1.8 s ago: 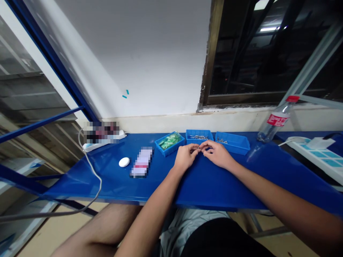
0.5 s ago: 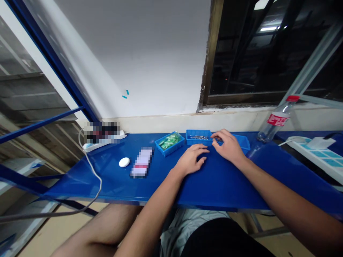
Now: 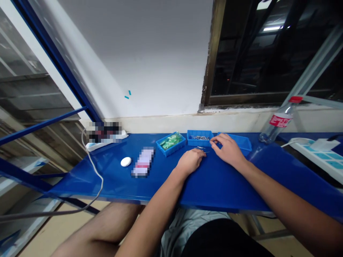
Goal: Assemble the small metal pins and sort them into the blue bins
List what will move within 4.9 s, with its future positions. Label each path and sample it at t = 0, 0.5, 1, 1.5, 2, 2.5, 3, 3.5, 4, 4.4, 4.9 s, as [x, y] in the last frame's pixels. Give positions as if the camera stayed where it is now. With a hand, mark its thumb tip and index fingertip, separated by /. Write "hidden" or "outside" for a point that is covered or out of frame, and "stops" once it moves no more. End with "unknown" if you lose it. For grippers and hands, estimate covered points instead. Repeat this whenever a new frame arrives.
small metal pin: [204, 152] [202, 149] [200, 146] [202, 147] [201, 148] [199, 148] [200, 148] [201, 148] [202, 147] stops
left hand: [202, 158]/[208, 157] [200, 158]/[206, 158] [200, 148]/[199, 143] [203, 149]/[202, 141] [195, 166]/[207, 157] unknown
right hand: [212, 143]/[210, 143] [205, 149]/[203, 150] [202, 147]/[200, 144] [203, 150]/[201, 147] [206, 148]/[204, 148] [204, 148]/[202, 149] [201, 156]/[199, 155] [203, 154]/[197, 155] [203, 146]/[203, 144] [203, 146]/[204, 145] [204, 148]/[201, 145]

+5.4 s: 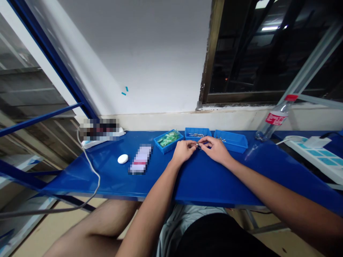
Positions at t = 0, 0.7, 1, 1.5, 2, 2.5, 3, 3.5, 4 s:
small metal pin: [198, 144] [199, 143] [200, 143] [198, 143] [206, 136] hidden hidden hidden hidden
small metal pin: hidden hidden hidden hidden hidden hidden [203, 148] [200, 144] [202, 138]
left hand: [197, 147]/[199, 145] [199, 142]/[200, 144] [199, 146]/[200, 144] [196, 146]/[197, 142] [201, 148]/[201, 143] [201, 154]/[205, 154] [198, 151]/[203, 148] [197, 146]/[200, 143] [201, 142]/[200, 141]
right hand: [200, 145]/[199, 144] [201, 145]/[199, 143] [201, 146]/[199, 145] [199, 145]/[200, 143] [210, 140]/[207, 137] [214, 137]/[215, 138] [206, 141]/[204, 142] [204, 146]/[202, 146] [206, 144]/[202, 140]

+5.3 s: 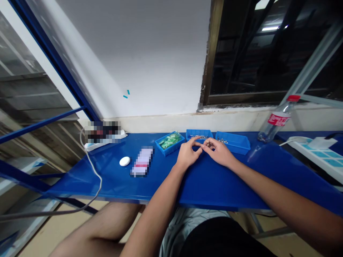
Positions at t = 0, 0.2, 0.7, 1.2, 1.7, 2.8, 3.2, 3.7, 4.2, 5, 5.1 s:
small metal pin: [203, 144] [204, 146] [201, 146] [205, 140] [204, 143] [201, 144] [204, 142] [201, 146] [201, 144] [206, 134] [205, 133]
left hand: [202, 149]/[202, 137] [201, 151]/[203, 138] [199, 143]/[197, 133] [200, 154]/[204, 153] [196, 153]/[202, 151] [201, 144]/[201, 143] [203, 144]/[201, 141] [200, 149]/[200, 139] [199, 142]/[197, 134] [197, 150]/[196, 148] [198, 151]/[197, 148]
right hand: [202, 146]/[204, 147] [205, 146]/[205, 148] [204, 148]/[203, 150] [204, 140]/[205, 146] [203, 144]/[204, 148] [203, 148]/[203, 145] [205, 146]/[204, 143] [201, 148]/[202, 148] [202, 145]/[201, 149] [208, 137]/[206, 140] [207, 137]/[206, 141]

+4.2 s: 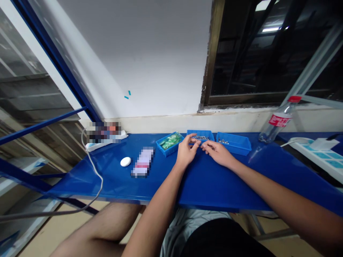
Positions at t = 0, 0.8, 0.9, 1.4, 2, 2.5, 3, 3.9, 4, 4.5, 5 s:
small metal pin: [202, 145] [207, 134] [206, 134] [202, 145] [201, 146] [203, 143] [200, 145] [200, 147] [201, 146] [203, 145] [204, 145]
left hand: [200, 143]/[198, 135] [198, 151]/[197, 149] [198, 151]/[197, 149] [197, 152]/[199, 150] [200, 149]/[202, 142] [202, 149]/[203, 139] [195, 148]/[201, 141] [196, 147]/[200, 143] [198, 148]/[202, 145] [203, 148]/[204, 147] [204, 147]/[205, 149]
right hand: [203, 146]/[202, 149] [208, 138]/[207, 141] [208, 137]/[207, 142] [203, 147]/[202, 149] [202, 146]/[204, 146] [202, 146]/[206, 144] [201, 149]/[201, 149] [204, 153]/[201, 151] [204, 151]/[202, 148] [204, 150]/[203, 145] [205, 148]/[203, 146]

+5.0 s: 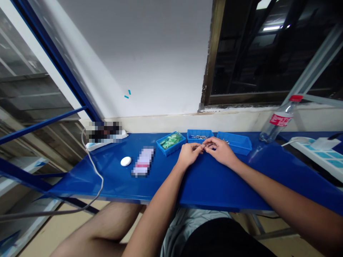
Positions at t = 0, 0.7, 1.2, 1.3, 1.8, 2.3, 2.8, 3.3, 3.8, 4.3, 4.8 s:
small metal pin: hidden hidden hidden hidden hidden [202, 149] [203, 140] [202, 144] [203, 146] [204, 143] [205, 136]
left hand: [204, 146]/[205, 148] [200, 148]/[202, 146] [208, 157]/[212, 151] [209, 157]/[211, 152] [200, 152]/[204, 149] [199, 152]/[203, 152] [197, 148]/[201, 145] [202, 147]/[203, 142] [202, 151]/[201, 134] [201, 146]/[199, 134] [204, 149]/[205, 147]
right hand: [205, 147]/[204, 145] [203, 148]/[204, 146] [223, 138]/[221, 138] [223, 138]/[221, 137] [203, 150]/[198, 148] [205, 151]/[200, 150] [208, 148]/[203, 142] [203, 148]/[202, 146] [202, 147]/[204, 148] [205, 145]/[205, 146] [206, 142]/[205, 145]

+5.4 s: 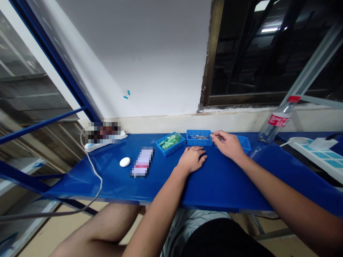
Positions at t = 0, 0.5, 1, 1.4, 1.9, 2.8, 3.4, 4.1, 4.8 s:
blue plastic bin with a few metal pins: [241, 143] [233, 142] [235, 148] [210, 146] [196, 146] [196, 144] [235, 143] [248, 151] [248, 151]
blue plastic bin with many metal pins: [199, 137] [199, 137] [199, 137] [199, 137] [199, 137] [199, 137] [199, 137] [199, 137] [205, 140]
left hand: [207, 157]/[207, 153] [218, 167]/[216, 154] [216, 166]/[204, 144] [207, 168]/[197, 140] [205, 166]/[200, 145] [203, 161]/[200, 153] [200, 157]/[198, 156] stops
right hand: [212, 136]/[212, 139] [234, 149]/[233, 135] [244, 153]/[234, 133] [213, 150]/[211, 122] [191, 151]/[186, 122] [198, 154]/[183, 128] [243, 146]/[247, 136] [228, 139]/[227, 129] [210, 144]/[205, 126]

